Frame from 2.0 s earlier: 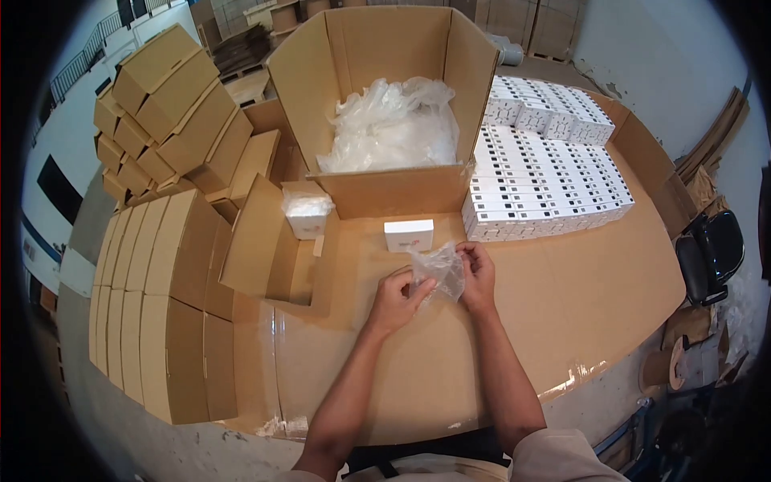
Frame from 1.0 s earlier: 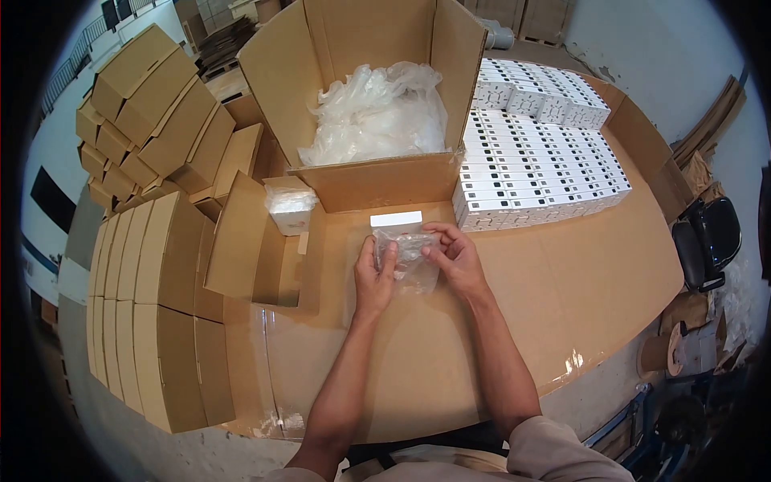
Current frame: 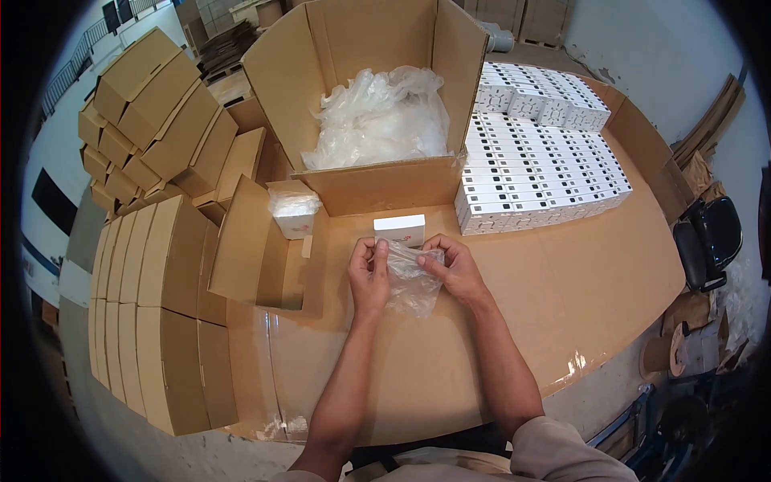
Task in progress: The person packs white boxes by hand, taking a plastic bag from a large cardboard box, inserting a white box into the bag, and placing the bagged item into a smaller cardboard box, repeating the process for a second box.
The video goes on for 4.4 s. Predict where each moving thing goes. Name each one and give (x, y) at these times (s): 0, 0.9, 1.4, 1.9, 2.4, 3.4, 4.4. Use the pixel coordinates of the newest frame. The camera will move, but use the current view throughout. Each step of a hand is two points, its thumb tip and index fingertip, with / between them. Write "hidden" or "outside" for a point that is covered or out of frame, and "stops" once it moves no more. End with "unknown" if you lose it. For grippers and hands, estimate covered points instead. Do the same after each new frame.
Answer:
clear plastic bag: (412, 275) (402, 252) (412, 267) (417, 263) (416, 250) (407, 266) (411, 266)
left hand: (385, 242)/(386, 250) (379, 243)/(382, 251) (376, 242)/(380, 256) (390, 254)/(388, 247) (391, 251)/(392, 260) (398, 254)/(389, 242) (411, 270)/(405, 263)
right hand: (417, 257)/(421, 256) (422, 244)/(419, 252) (435, 237)/(427, 249) (445, 231)/(435, 240) (454, 240)/(434, 230) (424, 246)/(423, 243) (430, 265)/(430, 258)

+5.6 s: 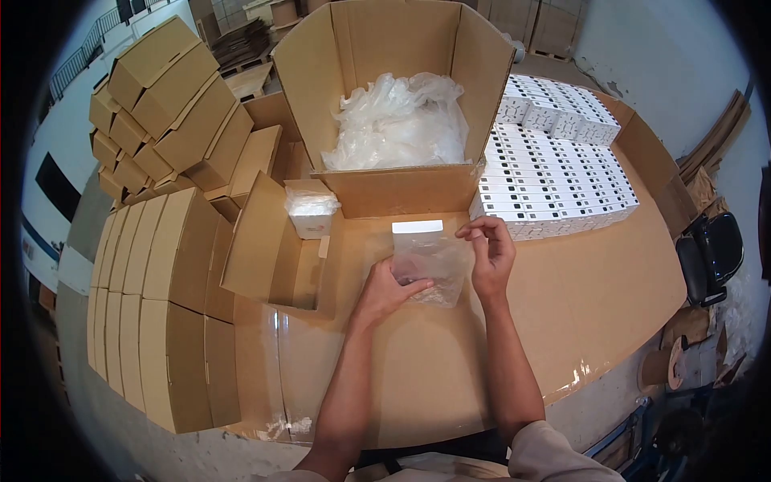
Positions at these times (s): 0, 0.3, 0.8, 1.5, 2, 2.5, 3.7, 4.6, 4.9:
clear plastic bag: (430, 268) (413, 260) (412, 260) (422, 266) (422, 266) (421, 267) (422, 269) (418, 268) (416, 262)
small white box with logo: (418, 234) (418, 234) (418, 232) (437, 210) (449, 209) (438, 221) (427, 242) (422, 246) (418, 242)
left hand: (432, 284)/(422, 268) (416, 276)/(405, 262) (417, 274)/(406, 261) (424, 282)/(413, 267) (424, 283)/(411, 271) (424, 282)/(411, 268) (426, 283)/(415, 262) (411, 260)/(409, 254) (401, 251)/(404, 249)
right hand: (469, 232)/(467, 227) (463, 231)/(460, 218) (437, 243)/(436, 222) (458, 230)/(472, 216) (473, 227)/(484, 214) (465, 230)/(475, 221) (454, 235)/(461, 226) (445, 237)/(452, 222) (429, 257)/(436, 219)

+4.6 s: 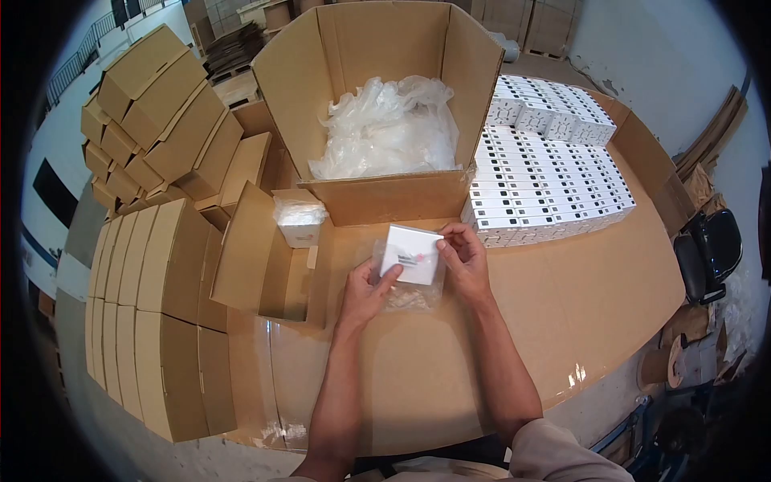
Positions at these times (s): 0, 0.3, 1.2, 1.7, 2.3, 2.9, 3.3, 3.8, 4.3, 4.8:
clear plastic bag: (407, 277) (405, 271) (407, 271) (406, 263) stops
left hand: (400, 269)/(398, 262) (390, 261)/(393, 257) (372, 249)/(394, 245) (361, 250)/(386, 239) (396, 262)/(393, 253) (390, 256)/(380, 263) (390, 255)/(377, 262) (391, 256)/(380, 259) (392, 257)/(378, 247) (391, 265)/(377, 252)
right hand: (434, 245)/(441, 230) (418, 266)/(424, 228) (429, 254)/(426, 251) (422, 261)/(423, 233) (424, 261)/(420, 255) (425, 256)/(437, 258) (439, 269)/(434, 261) (421, 273)/(411, 257) (420, 269)/(415, 252) (420, 267)/(418, 255)

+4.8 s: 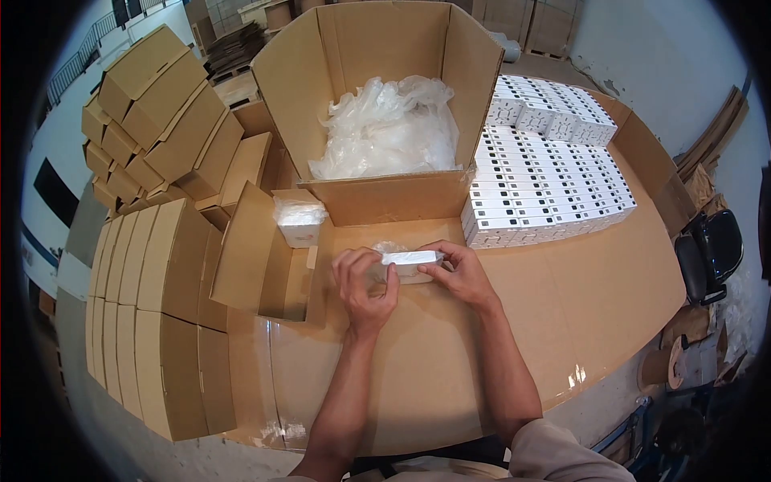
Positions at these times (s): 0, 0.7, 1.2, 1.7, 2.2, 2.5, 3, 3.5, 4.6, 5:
clear plastic bag: (406, 264) (408, 266) (407, 265) (406, 266) (407, 245) (359, 221) (294, 216) (288, 223) (298, 232) (298, 232)
small white box with logo: (410, 265) (409, 267) (409, 266) (407, 266) (410, 245) (361, 221) (296, 217) (291, 225) (298, 237) (298, 237)
left hand: (391, 266)/(377, 252) (404, 267)/(391, 254) (401, 264)/(387, 252) (400, 264)/(386, 249) (395, 329)/(371, 296) (388, 381)/(374, 350) (382, 381)/(372, 354) (381, 379)/(372, 355) (387, 357)/(383, 338) (397, 296)/(391, 279)
right hand: (420, 267)/(418, 255) (421, 270)/(419, 250) (424, 268)/(423, 241) (424, 267)/(421, 251) (435, 252)/(437, 237) (392, 237)/(394, 221) (323, 222)/(319, 210) (309, 224)/(303, 212) (337, 252)/(324, 229) (440, 237)/(435, 220)

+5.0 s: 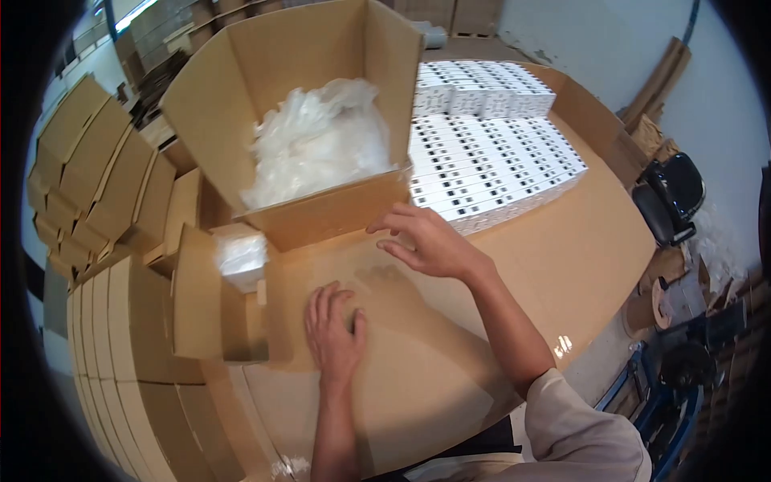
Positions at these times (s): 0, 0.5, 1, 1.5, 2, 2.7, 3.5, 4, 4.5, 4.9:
small white box with logo: hidden hidden (484, 96) (476, 95) (474, 93) (391, 236) (348, 250) (352, 260) stops
left hand: (358, 312)/(348, 297) (358, 284)/(345, 261) (357, 286)/(343, 261) (358, 284)/(343, 260) (357, 285)/(342, 261) (353, 271)/(346, 253) (335, 266)/(323, 246) (337, 276)/(324, 260) (324, 280)/(302, 250) (283, 174)/(274, 160)
right hand: (386, 246)/(377, 230) (470, 127)/(472, 99) (481, 106)/(474, 88) (478, 99)/(469, 87) (473, 97)/(468, 85) (408, 234)/(402, 214) (370, 267)/(371, 260) (377, 267)/(385, 255) (392, 265)/(390, 245) (392, 265)/(391, 247)

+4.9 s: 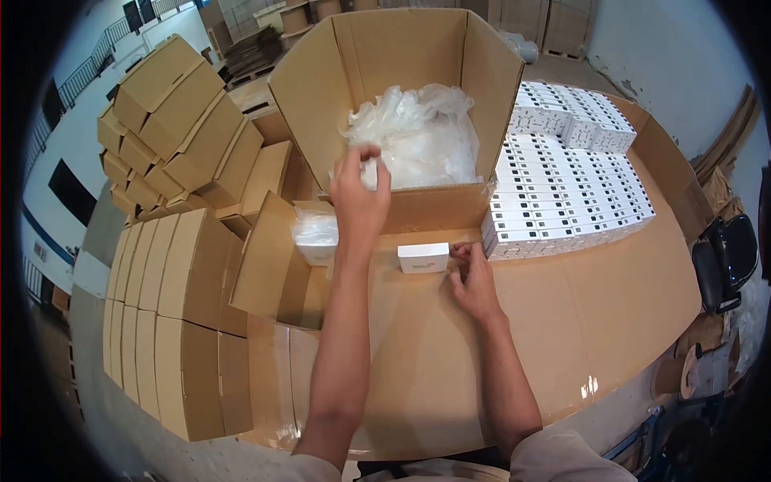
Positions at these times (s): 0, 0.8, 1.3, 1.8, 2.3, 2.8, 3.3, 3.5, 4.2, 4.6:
clear plastic bag: hidden hidden hidden (369, 128) (372, 125) (385, 197) (434, 310) (433, 302) (436, 274) (433, 270)
left hand: (378, 166)/(372, 151) (399, 158)/(382, 159) (400, 140)/(384, 125) (391, 145)/(386, 141) (357, 120)/(360, 120) (350, 206)/(358, 186) (424, 289)/(429, 289) (416, 274)/(422, 269) (406, 271)/(417, 273) (413, 270)/(423, 272)
right hand: (458, 270)/(462, 253) (456, 268)/(461, 254) (455, 269)/(459, 253) (454, 270)/(457, 255) (455, 271)/(457, 256) (457, 269)/(459, 256) (461, 283)/(454, 281) (451, 292)/(449, 289) (465, 267)/(466, 279) (451, 287)/(453, 262)

